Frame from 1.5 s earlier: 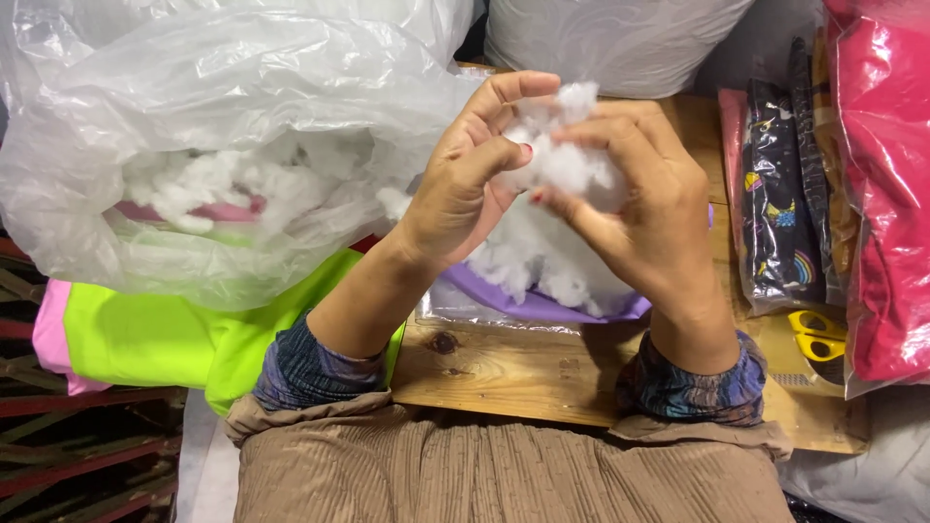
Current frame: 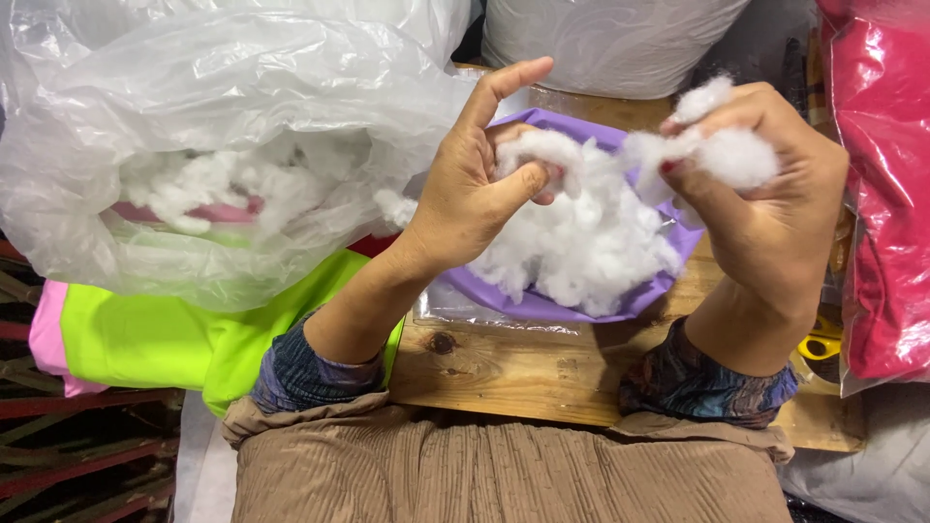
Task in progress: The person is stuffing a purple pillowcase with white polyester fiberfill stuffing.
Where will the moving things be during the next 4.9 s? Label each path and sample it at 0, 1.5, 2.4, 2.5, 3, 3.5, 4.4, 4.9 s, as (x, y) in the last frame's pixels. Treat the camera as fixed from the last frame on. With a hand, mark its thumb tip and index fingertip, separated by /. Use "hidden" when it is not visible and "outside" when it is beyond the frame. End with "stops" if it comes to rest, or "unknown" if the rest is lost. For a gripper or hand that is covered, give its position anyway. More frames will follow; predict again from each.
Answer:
handful of white fiberfill: (676, 153) (753, 166) (647, 152) (672, 141) (616, 146) (635, 152) (631, 167) (548, 159)
left hand: (547, 170)/(547, 68) (520, 187)/(560, 74) (542, 177)/(564, 83) (557, 185)/(572, 106) (571, 171)/(578, 147) (551, 165)/(552, 153) (559, 178)/(540, 157) (515, 166)/(508, 165)
right hand: (665, 159)/(685, 139) (724, 173)/(744, 146) (624, 156)/(626, 148) (650, 145)/(654, 137) (601, 163)/(611, 122) (631, 155)/(638, 148) (608, 187)/(640, 170) (559, 208)/(550, 158)

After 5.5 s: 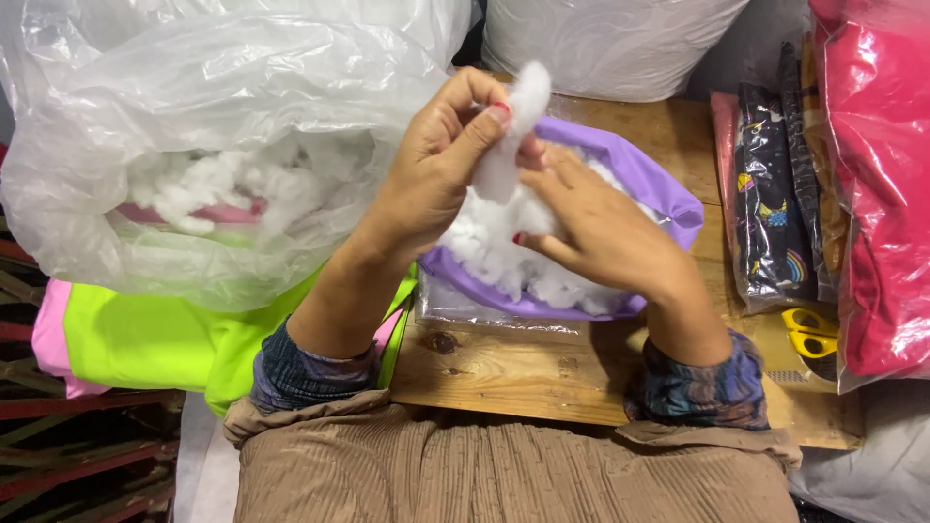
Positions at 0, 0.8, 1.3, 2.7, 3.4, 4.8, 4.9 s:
handful of white fiberfill: (511, 131) (565, 167) (626, 147) (470, 148) hidden hidden hidden
left hand: (507, 110)/(505, 118) (556, 164)/(571, 153) (553, 169)/(538, 154) (509, 163)/(509, 154) (530, 144)/(526, 130) (540, 186)/(560, 155) (529, 222)/(554, 164)
right hand: (516, 242)/(513, 174) (597, 166)/(600, 151) (695, 142)/(710, 136) (555, 213)/(546, 156) (595, 180)/(597, 182) (579, 207)/(568, 179) (546, 232)/(540, 181)

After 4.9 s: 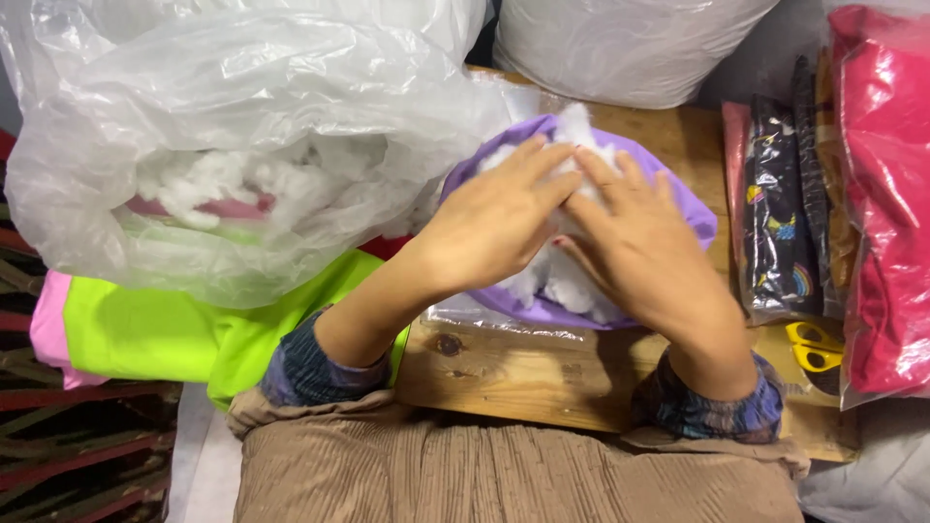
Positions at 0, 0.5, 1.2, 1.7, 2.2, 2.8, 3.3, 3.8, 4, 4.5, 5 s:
left hand: (545, 227)/(573, 171) (525, 258)/(534, 222) (604, 186)/(612, 131) (537, 219)/(536, 176) (564, 217)/(566, 173) (558, 207)/(557, 159) (567, 211)/(563, 159) (631, 290)/(660, 201) (630, 282)/(650, 204) (616, 240)/(614, 194) (533, 230)/(527, 224)
right hand: (563, 239)/(559, 187) (552, 263)/(542, 227) (611, 231)/(614, 169) (573, 200)/(579, 167) (617, 213)/(616, 169) (564, 208)/(571, 163) (575, 198)/(577, 156) (712, 239)/(698, 214) (714, 218)/(712, 211) (745, 206)/(743, 191) (586, 216)/(584, 187)

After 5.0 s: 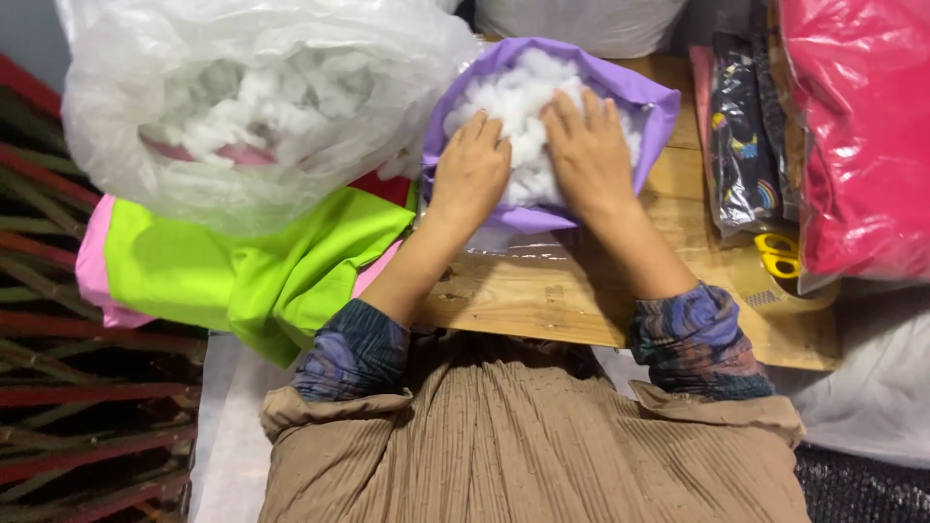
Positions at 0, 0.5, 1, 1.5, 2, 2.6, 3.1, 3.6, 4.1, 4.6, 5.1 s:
purple pillowcase: (545, 135) (545, 135) (545, 135) (545, 135) (545, 135) (545, 135) (547, 137) (556, 118) (560, 124) stops
small tuft of white fiberfill: (400, 166) (420, 160) (448, 152) (490, 139) hidden hidden hidden hidden hidden hidden hidden
left hand: (505, 157)/(500, 153) (400, 175)/(404, 162) (386, 172)/(391, 171) (459, 149)/(464, 140) (554, 122)/(568, 64) (534, 145)/(539, 98) (558, 164)/(581, 109) (586, 137)/(593, 76) (508, 155)/(513, 145) (533, 136)/(545, 86) (537, 156)/(551, 102)
right hand: (551, 139)/(546, 112) (432, 195)/(415, 175) (405, 165)/(403, 164) (520, 137)/(517, 124) (569, 137)/(561, 83) (552, 155)/(543, 119) (666, 126)/(668, 113) (673, 87)/(668, 67) (607, 120)/(606, 118) (553, 147)/(544, 84) (584, 139)/(570, 97)

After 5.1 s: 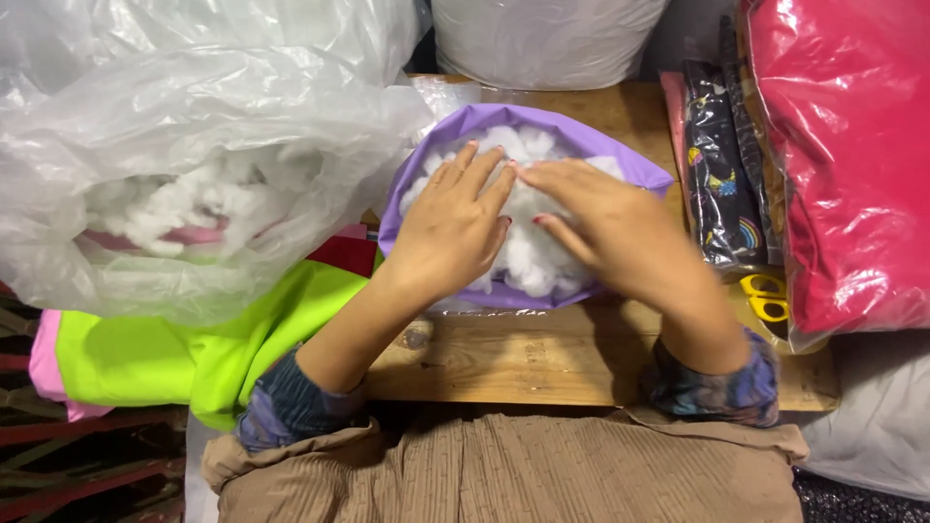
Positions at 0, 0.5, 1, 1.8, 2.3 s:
purple pillowcase: (520, 206) (515, 204) (514, 197) (533, 190) (511, 181)
left hand: (501, 226)/(510, 170) (591, 231)/(602, 169) (567, 209)/(550, 185) (412, 242)/(394, 226) (318, 166)/(307, 162)
right hand: (546, 218)/(527, 174) (646, 190)/(646, 165) (676, 146)/(668, 142) (692, 103)/(688, 98) (719, 96)/(711, 88)

